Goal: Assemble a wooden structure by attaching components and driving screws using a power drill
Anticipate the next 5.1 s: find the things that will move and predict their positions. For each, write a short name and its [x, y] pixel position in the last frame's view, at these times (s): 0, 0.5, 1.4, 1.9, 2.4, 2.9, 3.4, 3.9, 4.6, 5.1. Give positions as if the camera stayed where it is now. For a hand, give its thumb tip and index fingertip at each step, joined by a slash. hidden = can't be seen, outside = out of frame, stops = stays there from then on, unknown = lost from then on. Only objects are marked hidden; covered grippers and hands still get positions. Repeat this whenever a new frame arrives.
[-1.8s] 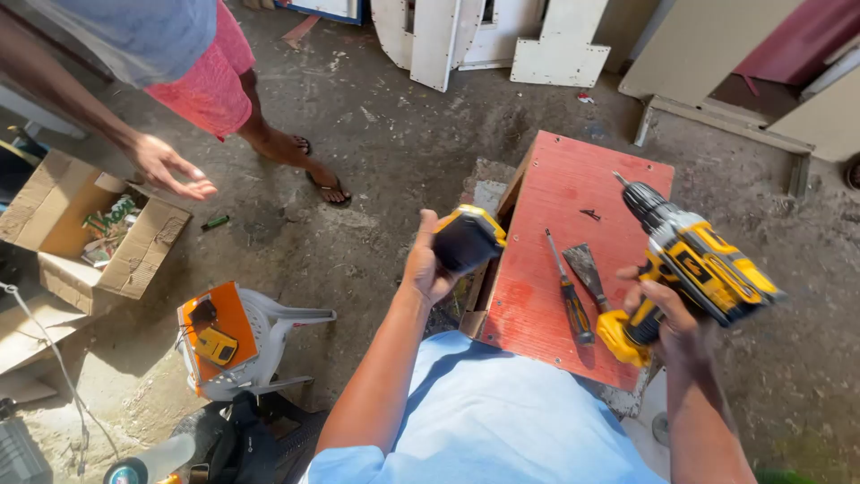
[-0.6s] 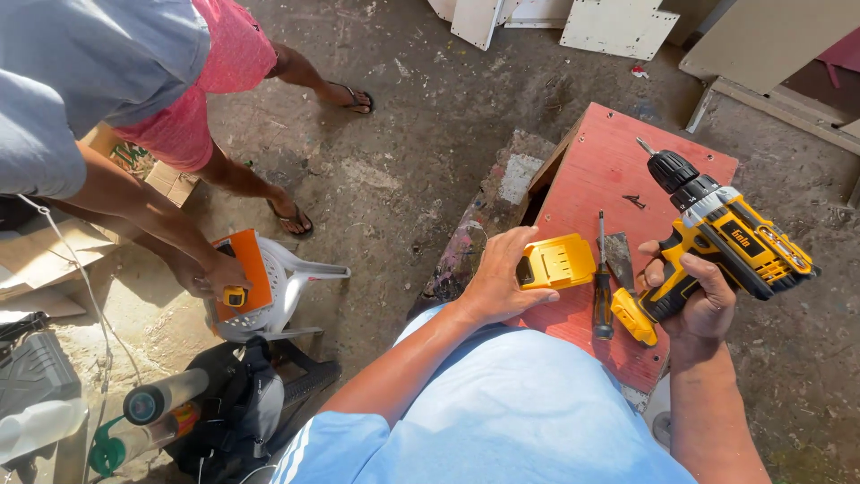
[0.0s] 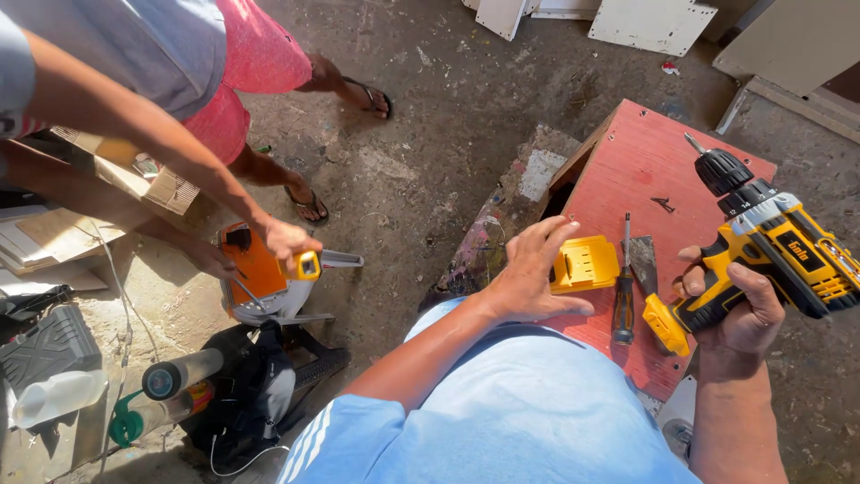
yellow and black cordless drill: [779, 251] [846, 265] outside outside outside outside outside outside [726, 388] [741, 394]
yellow and black drill battery: [583, 263] outside stops
yellow and black drill battery: [306, 265] [435, 161] [634, 335] [704, 342] [741, 400] [716, 334] [833, 413] [740, 429] [684, 423] [709, 422]
small black screw: [661, 202] [661, 202] [661, 202] [661, 202] [661, 202] [661, 202] [661, 202] [663, 191] [625, 249] [626, 248]
left hand: [587, 312]/[579, 227] [362, 175]/[400, 182] [621, 302]/[630, 285] [677, 279]/[689, 266] [734, 355]/[762, 339] [706, 281]/[722, 252] [601, 170]/[605, 164] [650, 194]/[652, 188] [614, 251]/[627, 248] [617, 244]/[629, 250]
right hand: [734, 273]/[719, 240] [784, 289]/[774, 243] outside outside outside [847, 345]/outside [776, 305]/[810, 261] [807, 348]/[825, 324] [709, 292]/[718, 284] [694, 260]/[703, 261]

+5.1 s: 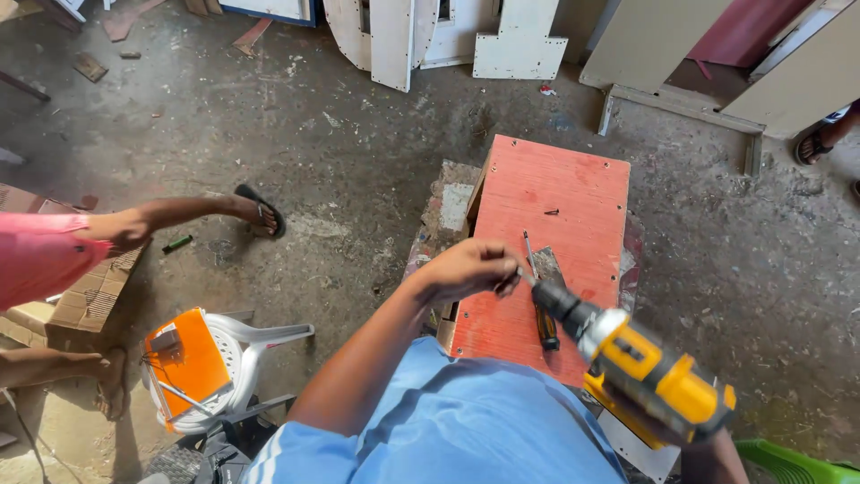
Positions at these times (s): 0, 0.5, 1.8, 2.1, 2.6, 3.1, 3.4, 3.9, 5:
yellow and black cordless drill: [645, 374] [575, 178] [590, 203] [589, 221] [587, 182] [585, 150] [552, 128] [533, 122] [523, 128]
yellow and black drill battery: [621, 410] [611, 289] [598, 317] [603, 326] [607, 302] [616, 271] [616, 238] [610, 221] [619, 195]
small black screw: [519, 269] [497, 167] [491, 181] [491, 190] [498, 172] [492, 163] hidden hidden [481, 163]
left hand: [516, 266]/[526, 268] [478, 165]/[484, 185] [490, 175]/[494, 167] [491, 179]/[493, 172] [507, 162]/[505, 169] [493, 168]/[502, 158] [496, 164]/[502, 163] [494, 172]/[501, 169] [513, 202]/[500, 218]
right hand: [576, 265]/[585, 264] [564, 229]/[572, 231] [565, 245]/[572, 257] [565, 264]/[575, 274] [568, 228]/[573, 233] [566, 199]/[565, 187] [544, 178]/[544, 161] [532, 173]/[538, 160] [541, 165]/[538, 157]

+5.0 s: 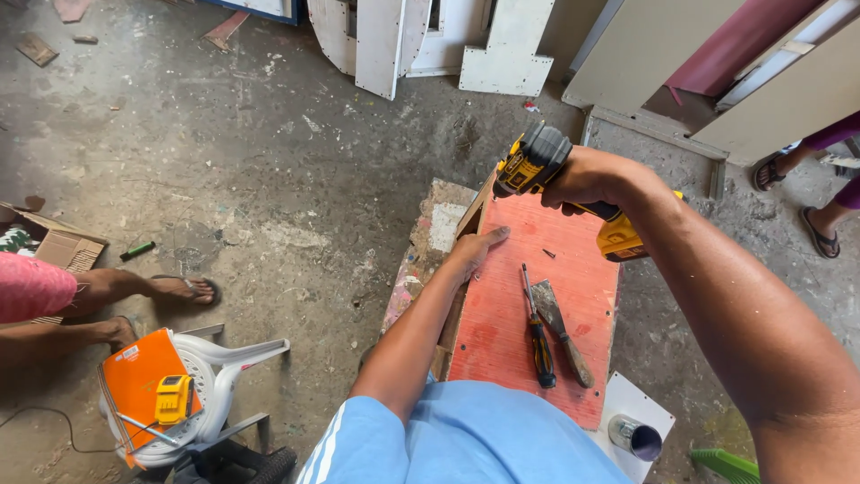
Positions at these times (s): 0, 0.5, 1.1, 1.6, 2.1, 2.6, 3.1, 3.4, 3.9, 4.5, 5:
yellow and black cordless drill: [532, 161] [525, 145] [529, 152] [529, 153] [519, 144] [538, 142] [532, 132] [519, 134] [512, 138] [517, 143] [496, 142]
yellow and black drill battery: [626, 237] [625, 220] [630, 226] [632, 227] [628, 211] [634, 221] [632, 201] [624, 197] [621, 196] [625, 195] [638, 132]
left hand: [514, 233]/[498, 245] [513, 231]/[496, 244] [508, 230]/[498, 230] [518, 219]/[510, 223] [517, 222]/[509, 223] [518, 221]/[510, 223] [514, 223]/[507, 222] [513, 223]/[504, 222] [518, 221]/[511, 220] [521, 222]/[513, 221] [512, 225]/[492, 223]
right hand: [550, 201]/[544, 191] [545, 193]/[540, 188] [550, 202]/[543, 193] [552, 205]/[545, 193] [550, 196]/[546, 187] [558, 194]/[551, 186] [549, 188]/[556, 175] [544, 185]/[538, 178] [543, 191]/[537, 182] [549, 191]/[546, 183] [535, 177]/[537, 176]

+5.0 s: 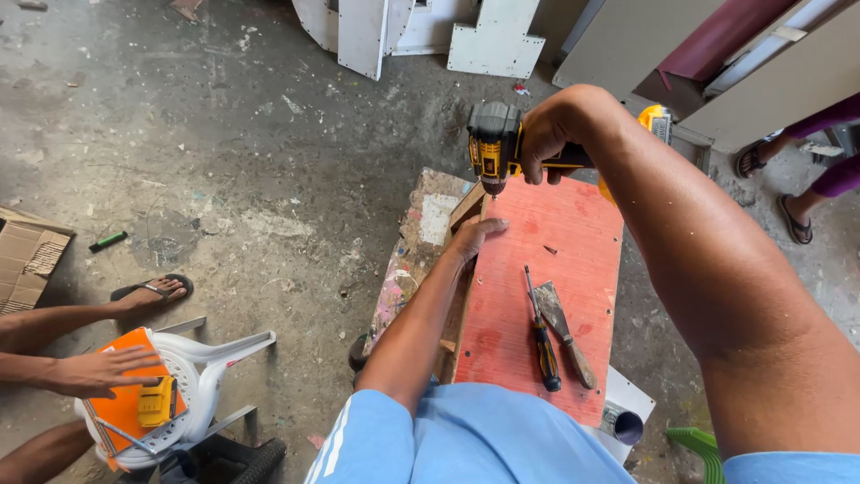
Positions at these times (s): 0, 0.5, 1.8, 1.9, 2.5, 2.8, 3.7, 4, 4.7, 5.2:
yellow and black cordless drill: [494, 142] [504, 146] [515, 152] [516, 151] [509, 155] [522, 148] [618, 123] [585, 127] [563, 123] [569, 119]
yellow and black drill battery: [645, 137] [644, 157] [651, 169] [651, 166] [659, 146] [628, 207] [651, 235] [646, 227] [671, 154] [670, 135]
left hand: [506, 223]/[484, 218] [515, 223]/[508, 220] [513, 223]/[506, 221] [512, 223]/[505, 220] [509, 220]/[503, 217] [507, 217]/[502, 213] [589, 253]/[580, 218] [581, 288]/[581, 251] stops
right hand: [535, 181]/[536, 179] [545, 193]/[538, 179] [546, 199]/[549, 188] [544, 198]/[549, 187] [540, 196]/[544, 184] [548, 198]/[550, 184] [602, 168]/[605, 153] [584, 177]/[579, 157] [596, 153]/[591, 151] [602, 145]/[596, 139]

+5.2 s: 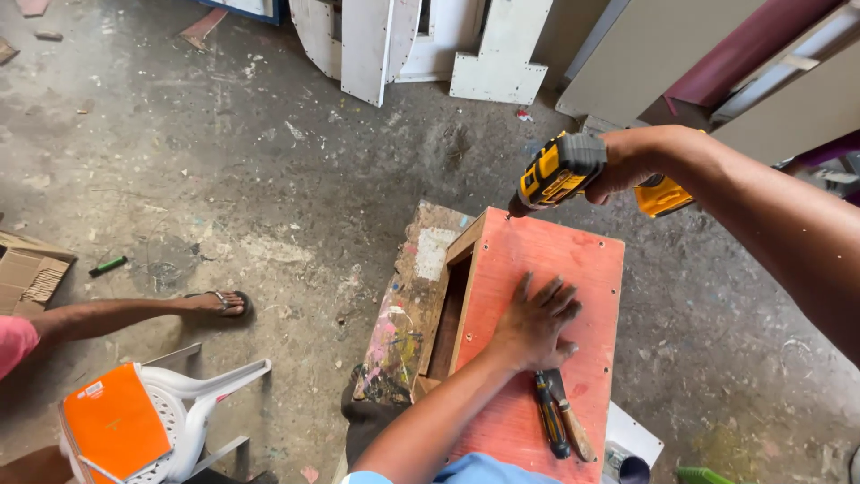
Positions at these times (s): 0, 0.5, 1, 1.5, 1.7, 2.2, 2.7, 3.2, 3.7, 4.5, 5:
yellow and black cordless drill: [560, 171] [549, 172] [553, 182] [551, 178] [548, 175] [566, 188] [814, 414] [666, 475] outside outside [577, 427]
yellow and black drill battery: [666, 192] [662, 215] [664, 208] [676, 192] [676, 184] [684, 211] outside outside outside outside outside
small black screw: hidden hidden hidden hidden hidden hidden hidden [443, 308] [486, 395] [479, 397] [466, 405]
left hand: [574, 348]/[577, 307] [571, 350]/[577, 307] [575, 349]/[578, 304] [576, 348]/[578, 304] [574, 347]/[579, 303] [567, 316]/[574, 302] [544, 305]/[552, 301] [442, 299]/[453, 281] [470, 345]/[487, 355] [485, 361]/[491, 376] [447, 328]/[449, 332]
right hand: [595, 200]/[589, 192] [575, 215]/[572, 204] [593, 213]/[577, 213] [588, 210]/[582, 211] [587, 207]/[572, 208] [598, 221]/[592, 219] [750, 434]/[756, 402] outside/[629, 479] outside outside/[548, 462] [547, 461]/[545, 409]

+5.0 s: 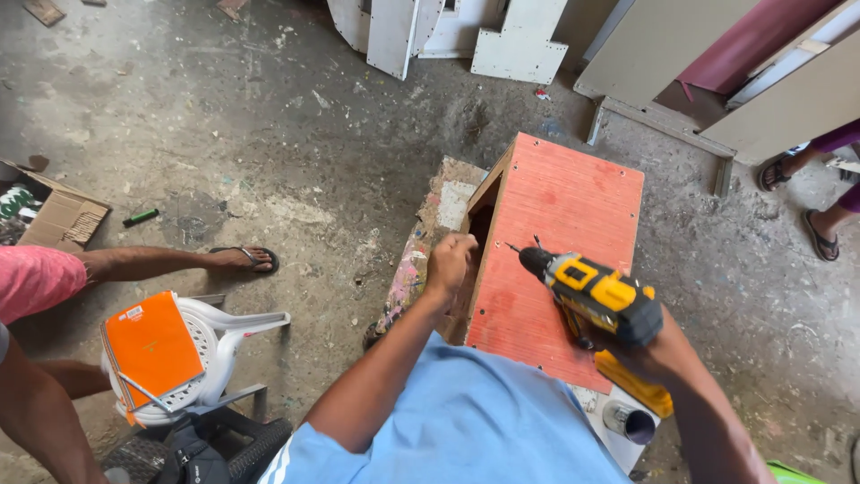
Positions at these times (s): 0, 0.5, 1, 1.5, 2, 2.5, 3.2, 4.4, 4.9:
yellow and black cordless drill: [598, 296] [584, 262] [611, 250] [611, 261] [604, 250] [572, 216] [538, 217] [516, 217] [509, 217]
yellow and black drill battery: [634, 383] [646, 355] [653, 351] [646, 361] [653, 351] [665, 308] [667, 266] [673, 205] [669, 199]
left hand: [475, 239]/[475, 245] [520, 267]/[502, 258] [506, 240]/[508, 238] [503, 240]/[507, 240] [504, 237]/[508, 236] [498, 235]/[501, 232] [522, 265]/[511, 266] stops
right hand: [569, 327]/[569, 283] [567, 294]/[579, 298] [601, 295]/[589, 264] [598, 310]/[593, 287] [594, 295]/[603, 294] [581, 264]/[578, 250] [572, 253]/[568, 253] [559, 243]/[552, 237] [555, 243]/[543, 236]

